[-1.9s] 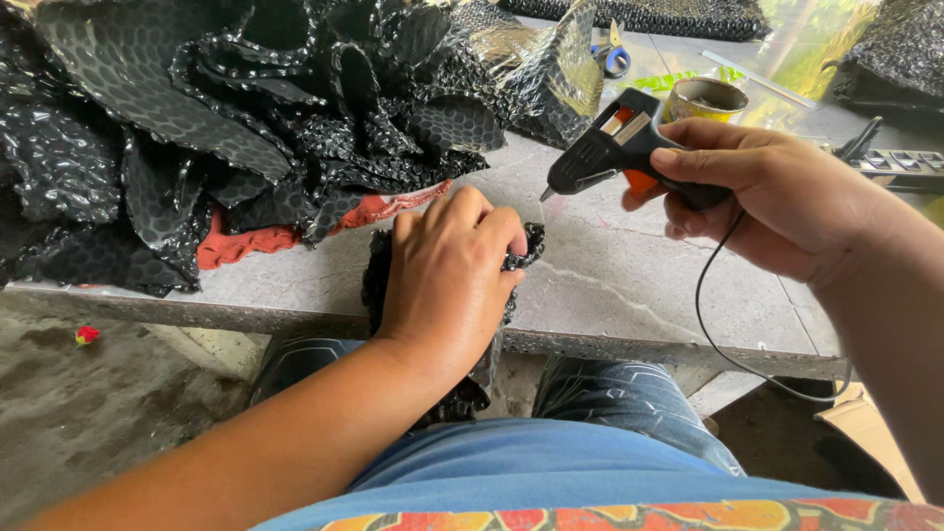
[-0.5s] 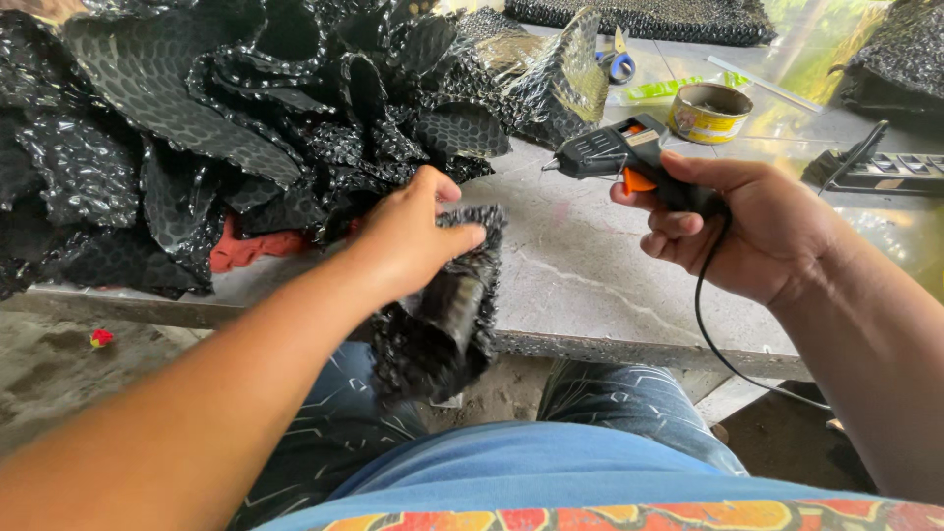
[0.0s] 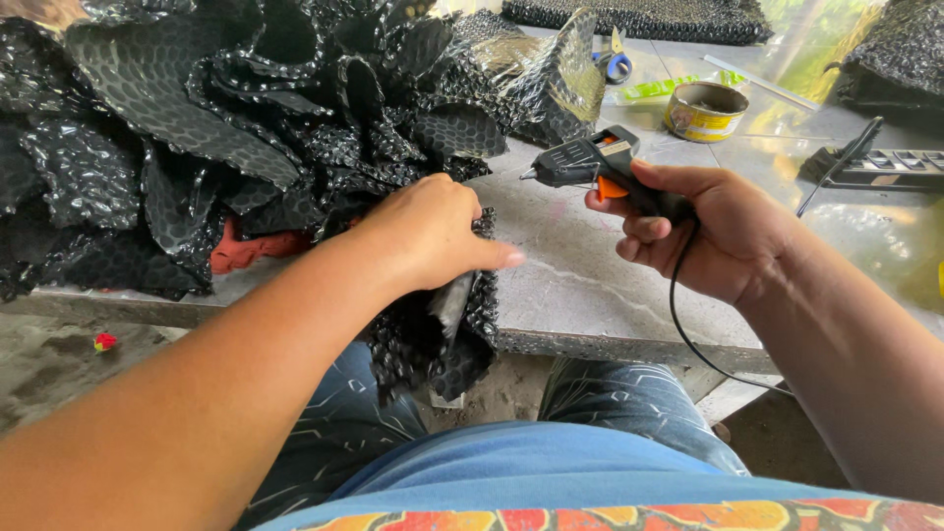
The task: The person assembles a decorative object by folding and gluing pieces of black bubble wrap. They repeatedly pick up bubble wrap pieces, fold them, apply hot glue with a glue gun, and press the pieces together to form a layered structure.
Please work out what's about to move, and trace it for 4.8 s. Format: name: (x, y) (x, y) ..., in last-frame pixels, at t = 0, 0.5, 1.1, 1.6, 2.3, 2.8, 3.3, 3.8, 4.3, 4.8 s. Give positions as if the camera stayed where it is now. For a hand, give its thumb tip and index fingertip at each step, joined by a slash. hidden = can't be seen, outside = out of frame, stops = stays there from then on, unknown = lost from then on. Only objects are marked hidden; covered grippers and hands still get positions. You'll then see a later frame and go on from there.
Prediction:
black hot glue gun: (602, 162) (538, 174) (537, 169) (542, 164) (589, 158) (591, 149) (600, 149) (607, 155) (595, 149) (602, 145)
small folded black bubble wrap piece: (440, 314) (439, 292) (437, 293) (436, 295) (435, 328) (432, 320) (431, 294) (425, 249) stops
left hand: (487, 248)/(464, 225) (442, 221)/(455, 207) (440, 221)/(453, 210) (443, 220)/(455, 206) (512, 269)/(471, 244) (503, 265)/(470, 232) (480, 241)/(457, 198) (475, 214)/(494, 209) (457, 201)/(474, 201) (441, 201)/(453, 205)
right hand: (645, 164)/(617, 181) (568, 179)/(549, 187) (565, 180)/(552, 185) (568, 171)/(554, 178) (624, 161)/(599, 171) (627, 156)/(588, 168) (635, 153)/(607, 168) (643, 156)/(614, 173) (632, 132)/(602, 157) (635, 133)/(618, 159)

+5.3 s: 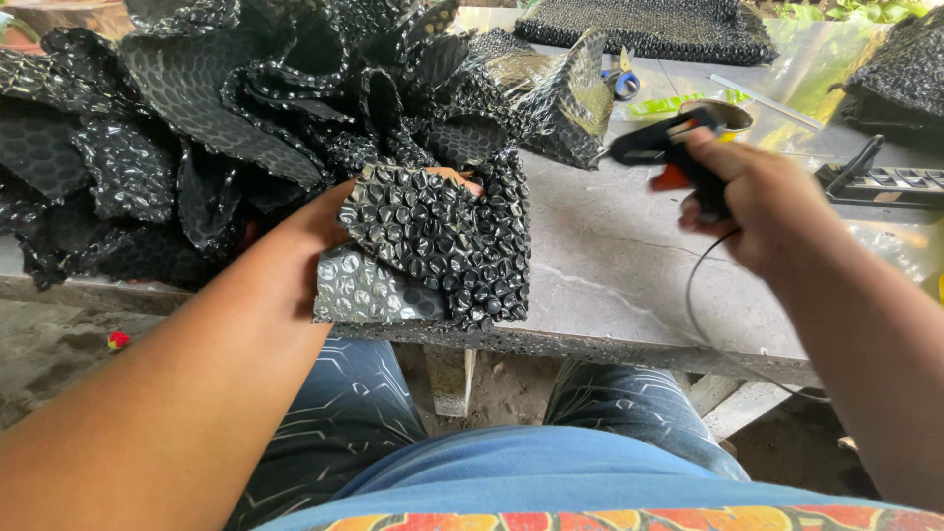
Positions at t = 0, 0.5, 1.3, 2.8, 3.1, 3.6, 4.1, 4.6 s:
black hot glue gun: (676, 142) (737, 121) stops
small folded black bubble wrap piece: (435, 246) (441, 258) (505, 274) (495, 240) (432, 249) (352, 193) (380, 204) (387, 204)
layered black bubble wrap decoration on red fabric: (257, 140) (257, 140) (257, 140) (277, 120) (258, 131) (228, 147) (254, 134) (256, 135)
left hand: (473, 203)/(479, 210) (479, 202)/(481, 211) (453, 153)/(489, 183) (305, 34)/outside unknown
right hand: (702, 137)/(684, 151) (759, 89)/(755, 110) (483, 161)/(463, 193) (469, 174)/(467, 186) (404, 185)/(404, 183) (333, 119)/(346, 124) (359, 146)/(369, 148) (371, 145)/(386, 152)

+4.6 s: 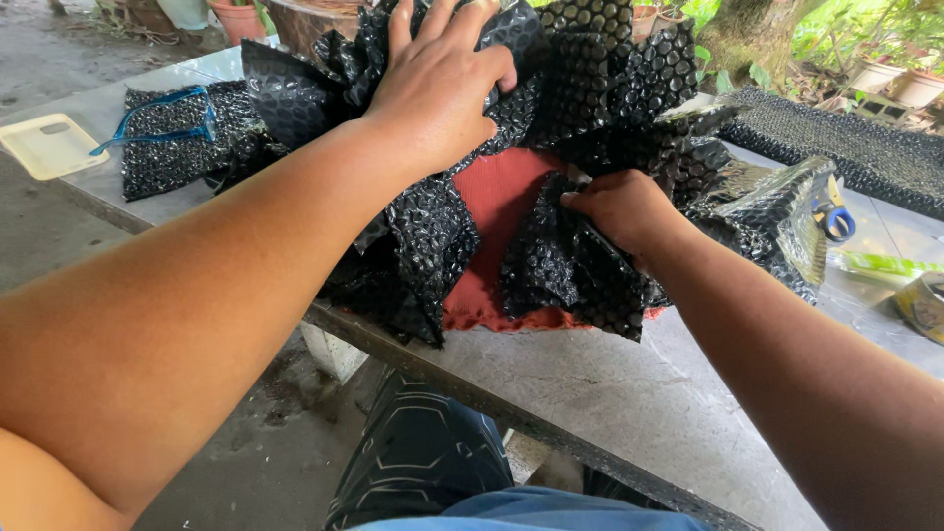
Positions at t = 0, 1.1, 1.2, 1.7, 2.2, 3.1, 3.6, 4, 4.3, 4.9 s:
layered black bubble wrap decoration on red fabric: (472, 162) (470, 165) (469, 163) (470, 161) (467, 170) (420, 179) (437, 184) stops
left hand: (485, 125)/(496, 94) (480, 141)/(499, 110) (479, 143)/(498, 111) (480, 142)/(498, 110) (516, 176)/(525, 164) (655, 327)/(676, 261) (674, 370)/(686, 323) (694, 341)/(695, 310) (685, 312)/(690, 311) (667, 306)/(672, 294)
right hand: (566, 200)/(572, 209) (561, 211)/(541, 195) (557, 209)/(539, 193) (559, 201)/(556, 177) (674, 142)/(669, 179) (711, 298)/(706, 331) (712, 313)/(692, 322) (705, 316)/(701, 319) (684, 333)/(678, 320) (703, 319)/(716, 314)

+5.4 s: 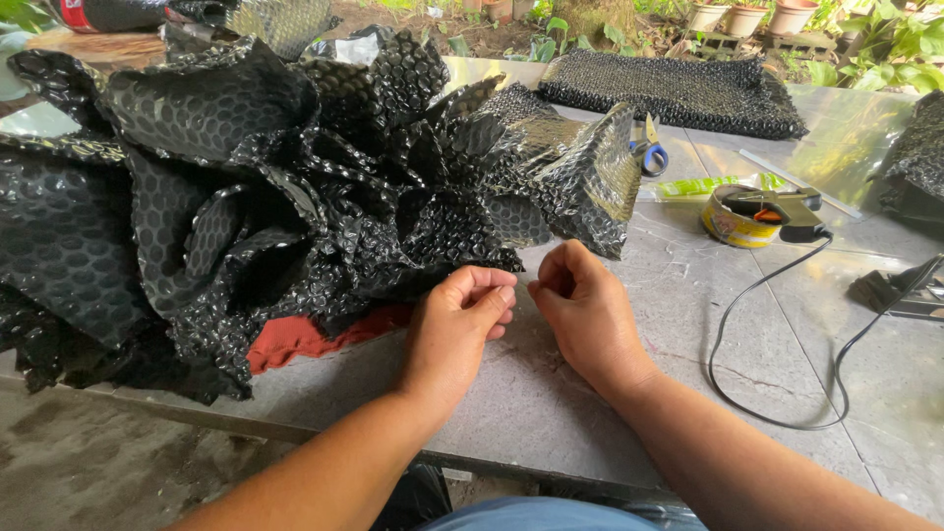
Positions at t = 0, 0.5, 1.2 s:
right hand: (530, 284)/(549, 284) (527, 288)/(533, 286) (545, 268)/(551, 270)

